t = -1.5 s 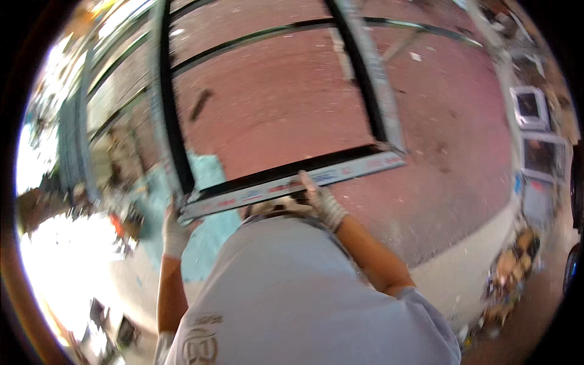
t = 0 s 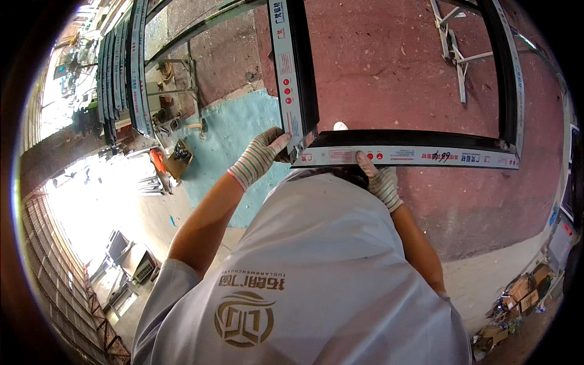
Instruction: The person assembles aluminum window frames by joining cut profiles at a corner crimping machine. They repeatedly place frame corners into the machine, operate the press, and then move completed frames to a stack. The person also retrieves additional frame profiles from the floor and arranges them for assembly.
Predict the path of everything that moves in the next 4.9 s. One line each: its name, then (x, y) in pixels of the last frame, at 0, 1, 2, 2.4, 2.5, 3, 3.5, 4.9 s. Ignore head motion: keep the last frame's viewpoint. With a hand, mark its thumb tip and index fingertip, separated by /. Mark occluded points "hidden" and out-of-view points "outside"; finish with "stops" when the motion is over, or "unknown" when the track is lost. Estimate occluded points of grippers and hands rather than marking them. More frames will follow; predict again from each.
black aluminum window frame with white film: (401, 73) (405, 72) (401, 76) (404, 75) (405, 76) (414, 44) (449, 49) (434, 61)
left hand: (288, 134)/(291, 136) (286, 133)/(288, 131) (291, 94)/(296, 99) (286, 92)/(292, 98) (280, 98)/(287, 99) (400, 90)/(406, 47) (493, 121)/(519, 119) (499, 108)/(517, 99)
right hand: (362, 155)/(362, 149) (351, 153)/(348, 148) (336, 152)/(318, 145) (325, 147)/(310, 153) (324, 153)/(309, 161) (466, 152)/(455, 149) (502, 159)/(499, 154) (490, 173)/(483, 156)

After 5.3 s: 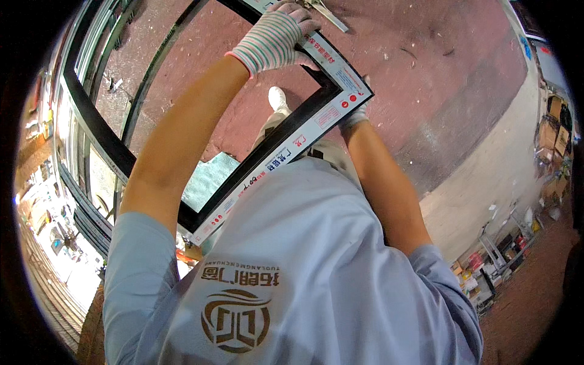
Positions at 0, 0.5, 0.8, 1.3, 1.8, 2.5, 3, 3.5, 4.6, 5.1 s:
black aluminum window frame with white film: (214, 100) (205, 96) (191, 104) (147, 86) (147, 75) (159, 58) (205, 3) (518, 23) (472, 80) (462, 88)
left hand: (308, 60)/(318, 25) (142, 131)/(117, 134) (156, 173)/(149, 186) (155, 179)/(152, 192) (119, 147)/(118, 156) (117, 121)/(114, 129) (100, 72)/(97, 70) unknown
right hand: (368, 74)/(337, 63) (382, 40)/(381, 35) (290, 34)/(314, 9) (293, 34)/(314, 20) (262, 4)/outside (241, 2)/outside outside (561, 146)/(563, 163) (476, 166)/(475, 176) (463, 172)/(458, 173)

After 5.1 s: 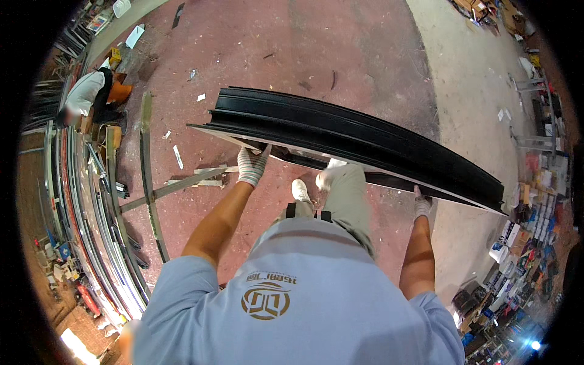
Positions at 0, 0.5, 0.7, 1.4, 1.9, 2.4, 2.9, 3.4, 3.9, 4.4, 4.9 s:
black aluminum window frame with white film: (347, 155) (348, 112) (364, 95) (369, 44) outside outside outside outside hidden hidden hidden
left hand: (249, 138)/(256, 131) (279, 112)/(269, 109) (291, 92)/(278, 94) (306, 46)/(292, 59) outside outside outside outside unknown
right hand: (426, 187)/(426, 185) (409, 156)/(414, 159) (413, 154)/(421, 158) (434, 119)/(439, 128) (435, 48)/(442, 58) (437, 15)/(443, 26) outside outside unknown

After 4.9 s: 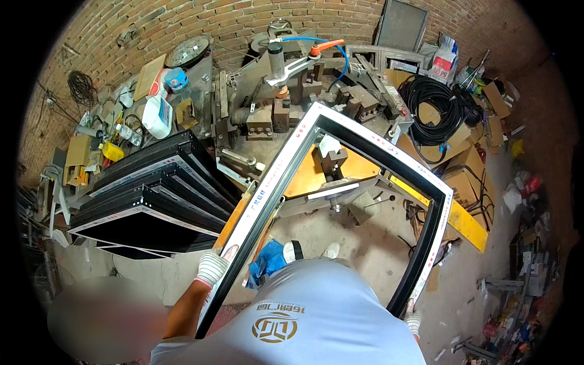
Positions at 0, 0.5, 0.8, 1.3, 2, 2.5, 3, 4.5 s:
black aluminum window frame with white film: (324, 224) (332, 223) (335, 236) (306, 238) (332, 229) (328, 207) (331, 193) (340, 184)
left hand: (235, 250)/(228, 253) (229, 257)/(223, 255) (231, 292)/(207, 268) (223, 294)/(202, 267) (225, 298)/(200, 269) (272, 220)/(255, 193) (302, 158)/(282, 150) (286, 99)/(268, 87)
right hand: (411, 300)/(407, 309) (409, 304)/(406, 312) (419, 285)/(416, 295) (424, 277)/(420, 284) (422, 276)/(420, 288) (422, 236)/(431, 224) (349, 149)/(356, 134) (349, 145)/(355, 134)

